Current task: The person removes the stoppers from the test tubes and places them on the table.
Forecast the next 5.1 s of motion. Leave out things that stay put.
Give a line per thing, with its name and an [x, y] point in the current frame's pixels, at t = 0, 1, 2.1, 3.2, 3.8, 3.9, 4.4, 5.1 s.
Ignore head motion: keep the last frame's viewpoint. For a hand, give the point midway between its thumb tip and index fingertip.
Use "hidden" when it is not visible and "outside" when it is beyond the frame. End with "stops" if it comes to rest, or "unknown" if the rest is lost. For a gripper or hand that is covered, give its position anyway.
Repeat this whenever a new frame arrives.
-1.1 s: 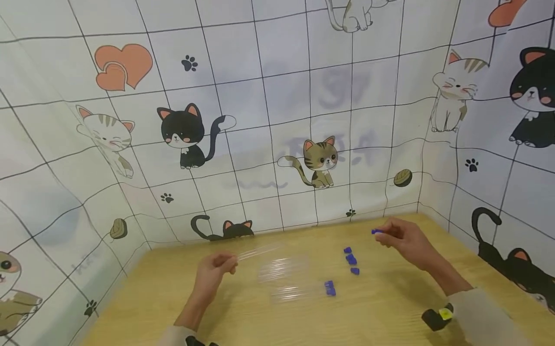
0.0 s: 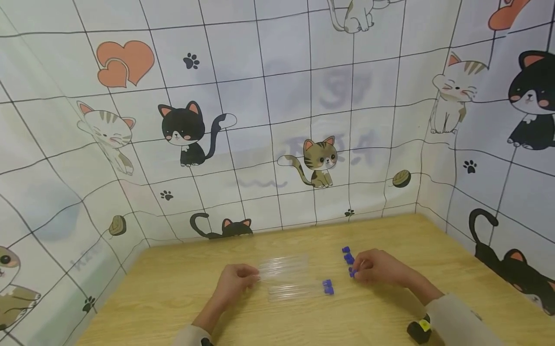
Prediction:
left hand: [262, 276] [261, 281] [260, 273] [267, 286] [269, 290] stops
right hand: [360, 275] [362, 270] [361, 262] [344, 279] [340, 286] stops

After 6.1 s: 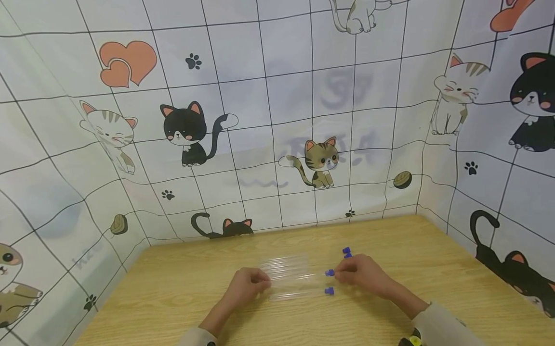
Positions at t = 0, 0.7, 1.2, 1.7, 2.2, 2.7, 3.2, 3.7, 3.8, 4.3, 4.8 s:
clear test tube: [297, 278] [301, 270] [301, 272] [300, 273] [299, 273] [299, 273] [299, 275] [299, 274] [298, 274] [298, 274] [256, 251]
blue stopper: [330, 273] [333, 263] [333, 268] [330, 270] [328, 269] [328, 271] [328, 273] [328, 272] [328, 272] [328, 271] [360, 246]
left hand: [273, 283] [276, 276] [276, 273] [278, 275] [276, 274] [275, 273] [275, 274] [275, 274] [275, 275] [274, 274] [243, 260]
right hand: [340, 277] [342, 264] [336, 269] [335, 272] [332, 272] [332, 273] [332, 275] [333, 274] [333, 273] [332, 272] [360, 250]

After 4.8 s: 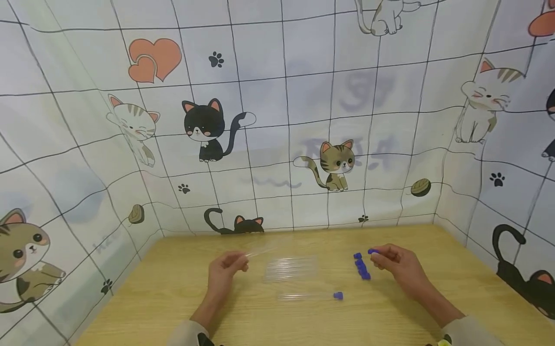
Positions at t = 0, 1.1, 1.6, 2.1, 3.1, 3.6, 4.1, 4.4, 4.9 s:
clear test tube: [267, 250] [290, 277] [291, 279] stops
blue stopper: [373, 252] [366, 282] [366, 284] [366, 283] [367, 282] hidden hidden hidden hidden
left hand: [253, 257] [267, 273] [270, 278] [271, 281] [272, 282] [271, 279] [272, 277] [275, 280] [280, 289]
right hand: [373, 256] [372, 283] [371, 286] [372, 285] [372, 283] [366, 281] [360, 285] [355, 289] [350, 293]

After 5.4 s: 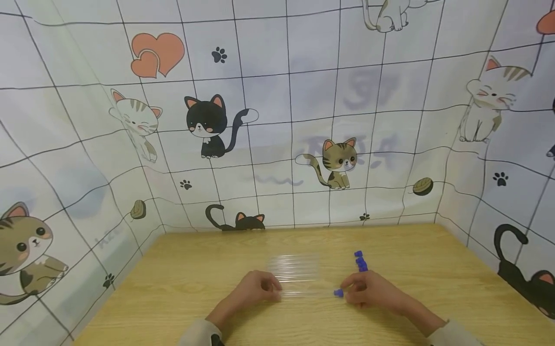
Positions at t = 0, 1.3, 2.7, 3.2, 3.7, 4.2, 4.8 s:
clear test tube: [307, 294] [310, 289] [310, 280] [312, 279] [313, 281] stops
blue stopper: [339, 293] [342, 295] [341, 280] [344, 273] [344, 274] [344, 279] [343, 282]
left hand: [283, 295] [286, 287] [284, 280] [287, 287] stops
right hand: [348, 294] [347, 299] [345, 283] [347, 276] [347, 277] [347, 281] [347, 284]

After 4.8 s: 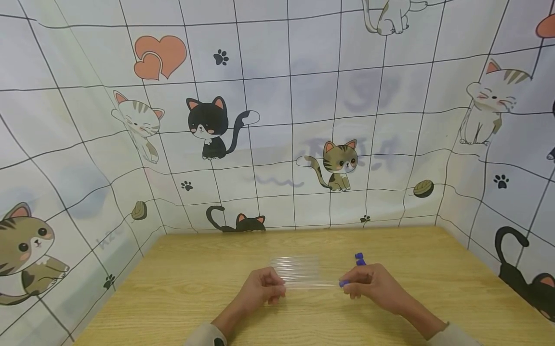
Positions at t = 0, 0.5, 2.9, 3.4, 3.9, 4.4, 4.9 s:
clear test tube: [312, 285] [313, 284] [271, 256] [294, 286] stops
blue stopper: [344, 284] [344, 277] [379, 251] [369, 268] [373, 285] [371, 292] [370, 287]
left hand: [287, 287] [287, 293] [255, 272] [270, 285] [274, 287] stops
right hand: [348, 285] [349, 280] [379, 253] [372, 268] [376, 285] [376, 293] [375, 288]

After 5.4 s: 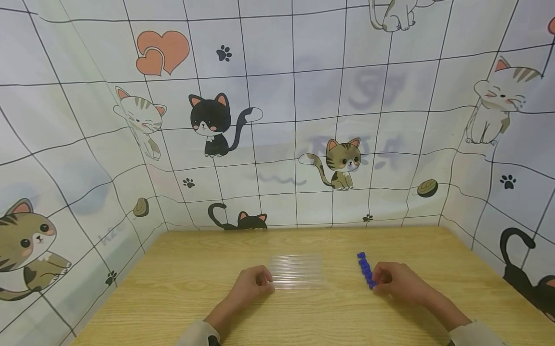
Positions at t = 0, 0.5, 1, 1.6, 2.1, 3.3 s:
left hand: [275, 286] [276, 283] [274, 266] [270, 256] [271, 262] unknown
right hand: [377, 286] [380, 282] [379, 254] [381, 243] [385, 243] unknown

